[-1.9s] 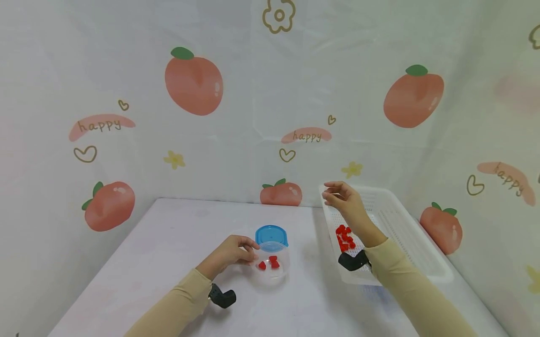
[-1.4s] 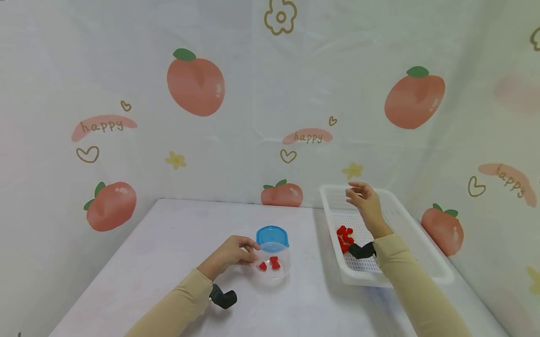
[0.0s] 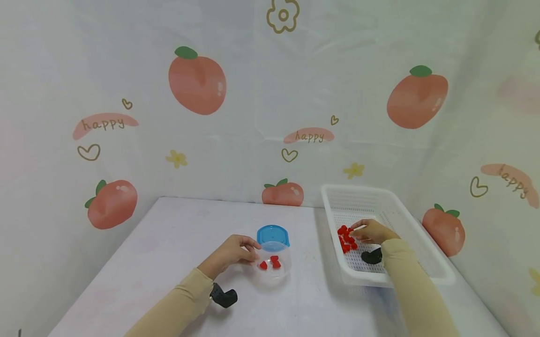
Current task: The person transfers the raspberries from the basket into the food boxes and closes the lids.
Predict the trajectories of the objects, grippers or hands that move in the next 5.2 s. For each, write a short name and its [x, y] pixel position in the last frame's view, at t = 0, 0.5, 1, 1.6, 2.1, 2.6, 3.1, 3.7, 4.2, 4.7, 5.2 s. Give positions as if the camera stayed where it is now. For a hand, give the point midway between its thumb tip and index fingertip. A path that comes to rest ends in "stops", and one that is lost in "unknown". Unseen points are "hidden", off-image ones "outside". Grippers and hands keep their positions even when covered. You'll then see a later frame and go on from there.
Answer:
red raspberry: [352, 240] [352, 240] [353, 239] [353, 238] [351, 228] [350, 211] [343, 200] [324, 198] [307, 212] [294, 232] [288, 250]
right hand: [350, 234] [352, 243] [351, 244] [353, 243] [350, 228] [349, 213] [340, 201] [321, 200] [304, 214] [290, 234] [283, 251]

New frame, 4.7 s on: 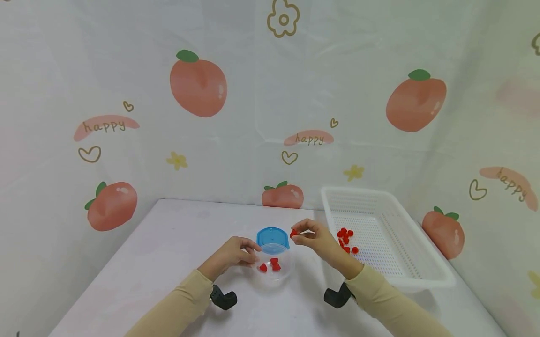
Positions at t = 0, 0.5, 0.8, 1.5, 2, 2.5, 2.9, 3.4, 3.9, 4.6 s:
red raspberry: [294, 234] [287, 252] [285, 255] [285, 256] [272, 283] stops
right hand: [290, 236] [283, 253] [281, 259] [281, 260] [281, 261] [280, 258] [285, 242] [308, 210] [334, 198] [352, 204]

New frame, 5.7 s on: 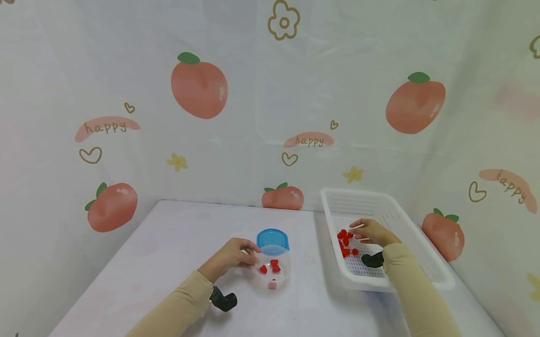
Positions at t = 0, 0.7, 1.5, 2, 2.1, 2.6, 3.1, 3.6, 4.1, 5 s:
red raspberry: [355, 252] [355, 252] [354, 251] [353, 251] [353, 250] [351, 238] [353, 219] [346, 201] [335, 195] [297, 222]
right hand: [349, 232] [352, 243] [353, 255] [353, 256] [353, 255] [351, 242] [351, 221] [344, 202] [333, 195] [294, 224]

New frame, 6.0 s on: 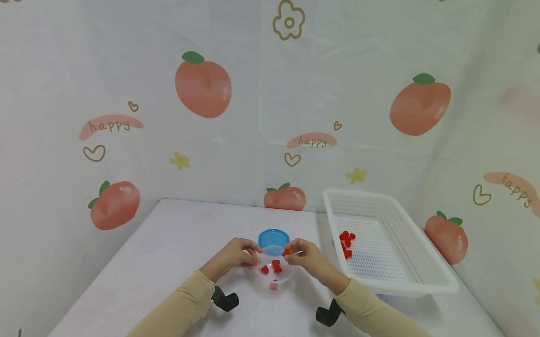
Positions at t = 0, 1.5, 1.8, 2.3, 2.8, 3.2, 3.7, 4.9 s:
red raspberry: [287, 252] [284, 254] [283, 271] stops
right hand: [282, 255] [280, 257] [281, 257] [281, 257] [280, 254] [289, 236] [314, 210] [354, 210]

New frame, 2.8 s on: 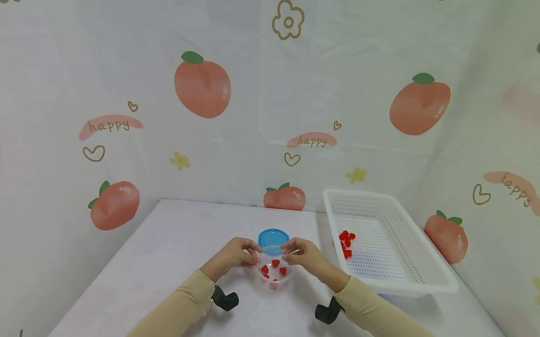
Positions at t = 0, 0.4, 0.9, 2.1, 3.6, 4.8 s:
red raspberry: [352, 236] [352, 236] [352, 236] [352, 236] [352, 237] [350, 220]
right hand: [280, 254] [289, 236] [314, 210] [354, 210] [352, 243] [347, 224]

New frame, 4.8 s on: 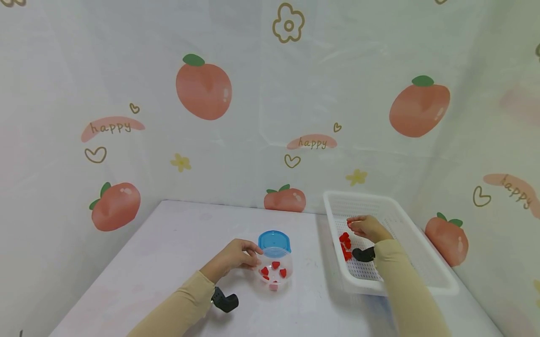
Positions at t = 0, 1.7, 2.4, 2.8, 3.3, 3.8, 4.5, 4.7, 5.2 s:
red raspberry: [350, 222] [318, 206] [298, 227] [293, 241] [289, 251] [287, 253] [268, 282] stops
right hand: [347, 226] [314, 207] [294, 229] [288, 243] [284, 254] stops

